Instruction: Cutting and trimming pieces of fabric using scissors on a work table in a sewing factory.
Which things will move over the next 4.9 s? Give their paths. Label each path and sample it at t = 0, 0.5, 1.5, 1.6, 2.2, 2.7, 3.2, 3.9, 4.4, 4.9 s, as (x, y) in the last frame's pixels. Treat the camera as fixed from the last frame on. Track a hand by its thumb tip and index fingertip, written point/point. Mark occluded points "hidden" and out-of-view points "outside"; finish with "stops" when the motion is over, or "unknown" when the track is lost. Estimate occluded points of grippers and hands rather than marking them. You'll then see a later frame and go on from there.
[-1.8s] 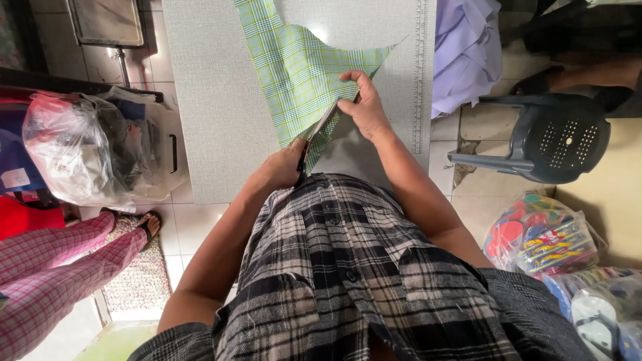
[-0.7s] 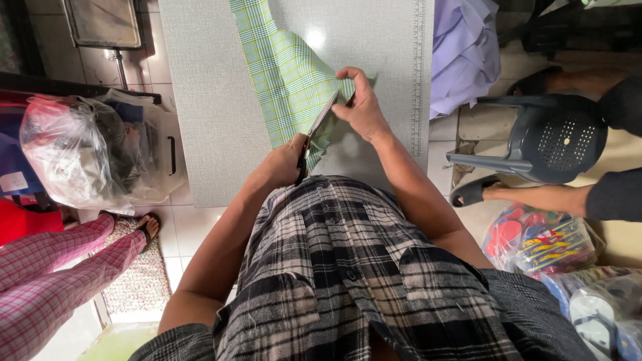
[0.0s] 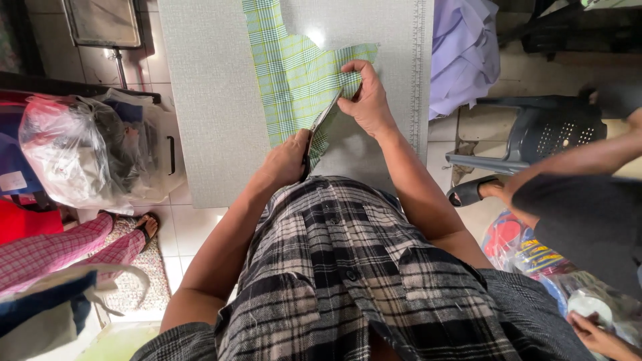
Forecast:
black-handled scissors: (313, 131) (316, 125) (328, 126) (327, 125) (327, 123) (332, 116) (336, 112) (319, 89) (275, 63) (249, 100)
large green plaid fabric piece: (299, 80) (295, 83) (299, 86) (300, 87) (299, 85) (297, 84) (300, 82) (306, 81) (301, 71) (289, 57)
green plaid fabric strip: hidden hidden hidden hidden hidden hidden hidden (354, 108) (340, 131) (366, 81)
left hand: (301, 157)/(308, 142) (310, 157)/(311, 136) (321, 167)/(327, 143) (323, 163)/(327, 136) (326, 163)/(325, 137) (331, 156)/(329, 129) (334, 150)/(333, 124) (318, 127)/(319, 104) (274, 93)/(274, 80) (274, 134)/(256, 111)
right hand: (339, 99)/(344, 72) (336, 102)/(341, 72) (348, 95)/(357, 66) (345, 95)/(357, 65) (343, 99)/(358, 70) (355, 91)/(367, 70) (355, 94)/(368, 70) (383, 76)/(392, 59) (352, 94)/(347, 69) (302, 134)/(313, 122)

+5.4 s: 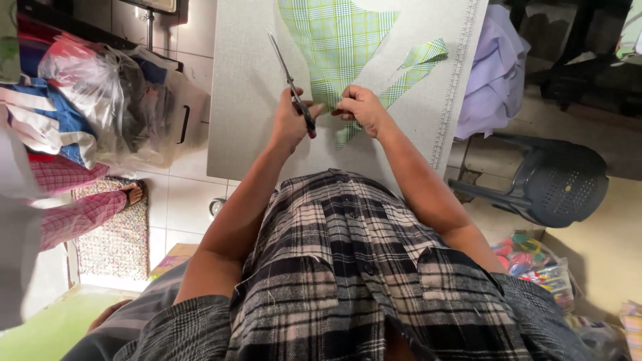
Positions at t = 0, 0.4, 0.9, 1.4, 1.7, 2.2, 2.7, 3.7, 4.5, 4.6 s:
black-handled scissors: (293, 88) (296, 83) (299, 126) (307, 131) (307, 131) (304, 142) (303, 143) (305, 143) (310, 136) (310, 136)
large green plaid fabric piece: (336, 45) (330, 46) (340, 27) (334, 34) (335, 34) (333, 37) (333, 43) (330, 51) (320, 58) (320, 58)
left hand: (320, 105)/(301, 94) (315, 103)/(301, 91) (303, 162)/(301, 140) (311, 169)/(308, 143) (309, 168)/(307, 142) (299, 179)/(301, 156) (299, 181)/(300, 156) (301, 182)/(301, 159) (317, 172)/(304, 148) (313, 172)/(304, 149)
right hand: (335, 104)/(342, 104) (342, 108)/(351, 86) (340, 85)/(345, 65) (326, 100)/(336, 73) (327, 102)/(335, 74) (328, 101)/(334, 76) (327, 116)/(332, 82) (333, 107)/(339, 78) (327, 119)/(333, 85) (327, 119)/(335, 85)

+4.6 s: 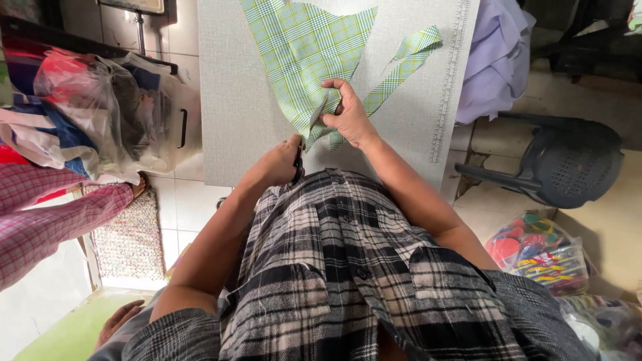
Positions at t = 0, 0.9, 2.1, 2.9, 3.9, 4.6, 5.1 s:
black-handled scissors: (305, 139) (305, 140) (311, 133) (312, 131) (320, 123) stops
large green plaid fabric piece: (309, 58) (307, 65) (304, 71) (303, 77) (307, 79) stops
left hand: (311, 176)/(300, 152) (303, 165)/(300, 152) (307, 165)/(307, 147) (304, 163)/(308, 145) (312, 154)/(316, 130) (311, 156)/(316, 132) (316, 155)/(318, 132)
right hand: (321, 121)/(326, 85) (331, 108)/(335, 75) (337, 95)/(338, 70) (345, 87)/(343, 63) (347, 88)/(345, 61) (356, 74)/(360, 50) (356, 75)/(360, 53)

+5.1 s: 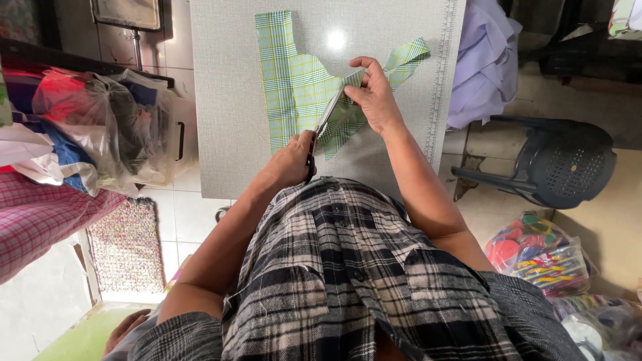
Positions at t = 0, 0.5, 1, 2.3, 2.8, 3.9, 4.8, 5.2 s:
black-handled scissors: (316, 134) (321, 131) (324, 125) (285, 14) (278, 95) (294, 79) (290, 69) (286, 71)
large green plaid fabric piece: (299, 95) (301, 96) (299, 88) (295, 60) (294, 57) (301, 41) (310, 42) (313, 48)
green plaid fabric strip: hidden hidden (344, 123) (344, 132) (325, 148) stops
left hand: (311, 166)/(312, 143) (317, 164)/(317, 142) (324, 153)/(322, 136) (287, 58)/(282, 36) (278, 127)/(276, 105) (325, 104)/(305, 90) (317, 97)/(299, 80) (310, 95)/(295, 76)
right hand: (347, 88)/(350, 67) (350, 90)/(350, 69) (354, 91)/(353, 66) (373, 102)/(367, 82) (339, 141)/(329, 139) (318, 97)/(318, 95) (337, 98)/(333, 99) (319, 114)/(324, 96)

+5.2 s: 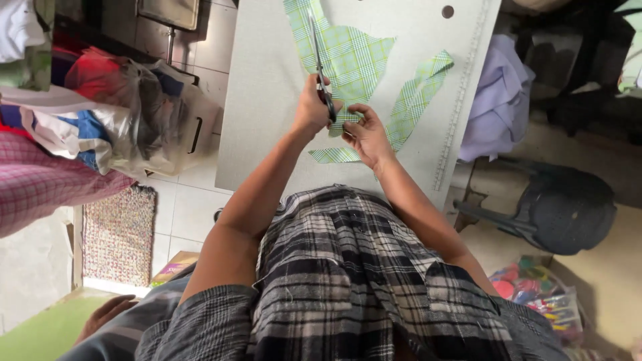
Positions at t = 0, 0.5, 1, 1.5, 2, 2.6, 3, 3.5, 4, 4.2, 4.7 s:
black-handled scissors: (321, 78) (304, 158) (312, 158) (312, 160) (316, 159) (313, 164) (314, 164) (318, 157) (314, 164) (314, 162) (317, 159)
large green plaid fabric piece: (349, 62) (348, 69) (345, 67) (345, 71) (340, 74) (338, 80) (337, 85) (334, 87) (334, 93) (338, 91) (334, 95)
left hand: (340, 104)/(329, 85) (305, 194)/(303, 173) (313, 197)/(309, 173) (309, 197)/(311, 173) (318, 195)/(317, 171) (311, 199)/(310, 178) (311, 198)/(310, 175) (315, 192)/(314, 170) (313, 197)/(309, 175) (313, 195)/(310, 175) (317, 191)/(313, 170)
right hand: (344, 124)/(352, 108) (340, 127)/(348, 110) (340, 130)/(349, 113) (340, 135)/(348, 114) (337, 139)/(345, 114) (340, 130)/(348, 107) (338, 136)/(345, 107) (338, 140)/(347, 110) (341, 130)/(348, 107) (348, 121)/(352, 104) (347, 131)/(354, 104)

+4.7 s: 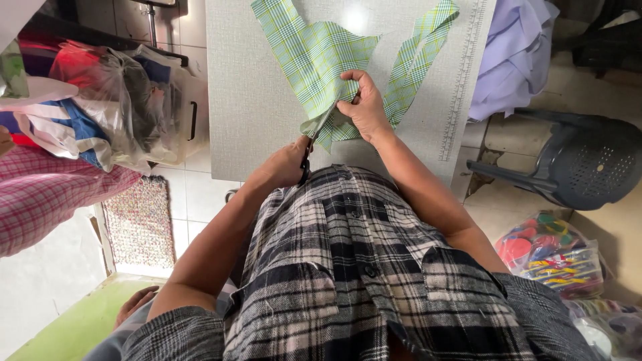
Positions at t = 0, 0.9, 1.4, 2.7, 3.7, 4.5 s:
black-handled scissors: (311, 140) (316, 129) (317, 131) (320, 124) (322, 135) (324, 120)
large green plaid fabric piece: (321, 68) (315, 71) (321, 69) (319, 75) (325, 83) (317, 77)
left hand: (314, 175)/(308, 152) (314, 162)/(316, 136) (313, 161)/(315, 135) (324, 162)/(316, 138) (324, 161)/(323, 142) (320, 155)/(325, 122)
right hand: (339, 107)/(344, 76) (344, 96)/(347, 69) (348, 95)/(353, 67) (344, 106)/(349, 75) (352, 97)/(359, 66) (350, 96)/(354, 64)

